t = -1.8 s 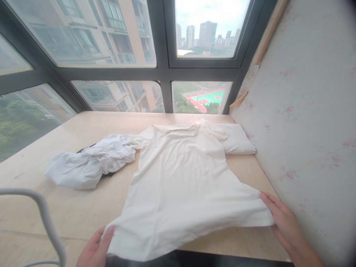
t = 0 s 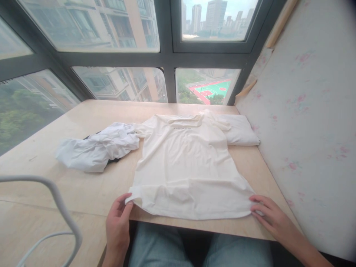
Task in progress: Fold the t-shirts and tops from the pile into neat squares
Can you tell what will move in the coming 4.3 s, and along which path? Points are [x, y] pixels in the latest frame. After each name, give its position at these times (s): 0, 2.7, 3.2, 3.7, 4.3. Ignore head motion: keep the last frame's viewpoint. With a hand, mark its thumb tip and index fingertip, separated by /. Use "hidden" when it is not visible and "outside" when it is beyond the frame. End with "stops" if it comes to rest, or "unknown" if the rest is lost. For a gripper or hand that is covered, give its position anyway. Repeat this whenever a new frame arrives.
cream white t-shirt: [188, 167] [181, 130] [182, 165] [183, 166] [184, 163]
right hand: [255, 213]/[251, 212] [293, 136]/[292, 127] [258, 203]/[253, 195] [251, 205]/[248, 202] [228, 194]/[227, 179]

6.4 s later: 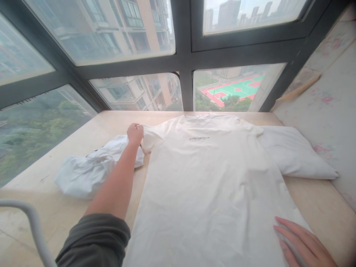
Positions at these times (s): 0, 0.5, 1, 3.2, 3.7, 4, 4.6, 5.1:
cream white t-shirt: [206, 189] [209, 189] [211, 189] [224, 197] [218, 190] [204, 192] [190, 191] [190, 187]
left hand: [145, 125]/[144, 126] [160, 137]/[162, 135] [154, 159]/[152, 150] outside/[214, 266] [203, 252]/[205, 222] [180, 263]/[185, 234] unknown

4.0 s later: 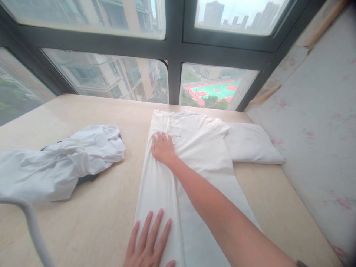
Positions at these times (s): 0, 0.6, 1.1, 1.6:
cream white t-shirt: [189, 182] [175, 182] [174, 179] [176, 178]
right hand: [153, 145]/[153, 136] [156, 143]/[157, 134] [219, 128]/[221, 131] [196, 145]/[195, 144]

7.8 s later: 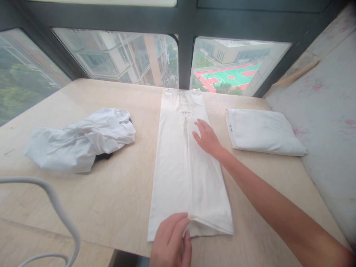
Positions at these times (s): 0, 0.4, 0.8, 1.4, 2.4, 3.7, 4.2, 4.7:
cream white t-shirt: [186, 159] [187, 161] [190, 163] [191, 163] [190, 164] [188, 165] [191, 179] [189, 176]
left hand: [183, 236]/[190, 225] [187, 237]/[192, 228] [189, 230]/[198, 221] [187, 232]/[190, 222] [175, 239]/[183, 226] [191, 242]/[196, 224] [198, 257]/[203, 236] [213, 248]/[211, 220]
right hand: [194, 132]/[194, 124] [210, 239]/[203, 218] [204, 236]/[196, 222] [214, 227]/[202, 224] [210, 238]/[198, 227] [202, 244]/[192, 232] [208, 228]/[198, 219] unknown

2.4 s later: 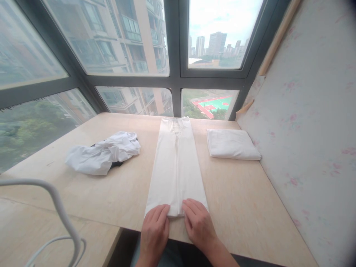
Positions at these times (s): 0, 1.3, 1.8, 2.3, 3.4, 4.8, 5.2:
cream white t-shirt: [177, 165] [176, 166] [177, 174] [177, 176] [176, 176] [186, 191] [184, 182]
left hand: [164, 216]/[170, 208] [176, 222]/[180, 207] [179, 228]/[183, 213] [192, 227]/[190, 205] [167, 251]/[163, 225] [162, 224]/[166, 222] [165, 169]/[164, 163]
right hand: [189, 215]/[180, 207] [183, 220]/[176, 211] [187, 207]/[181, 203] unknown

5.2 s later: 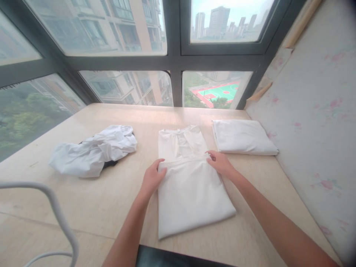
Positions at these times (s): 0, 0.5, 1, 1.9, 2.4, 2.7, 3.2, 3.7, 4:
cream white t-shirt: [189, 184] [190, 181] [192, 193] [198, 204] [195, 198] [194, 199] [197, 205] [199, 220] [194, 192]
left hand: [166, 169]/[165, 161] [186, 179]/[186, 165] [193, 198]/[193, 180] [173, 218]/[171, 199] outside/[190, 257] [194, 263]/[195, 243] outside/[167, 262] unknown
right hand: [206, 157]/[205, 155] [199, 173]/[192, 164] [200, 194]/[195, 179] [224, 196]/[222, 181] outside/[232, 264] [249, 261]/[236, 256] [259, 255]/[247, 251] [284, 250]/[273, 247] [221, 155]/[217, 150]

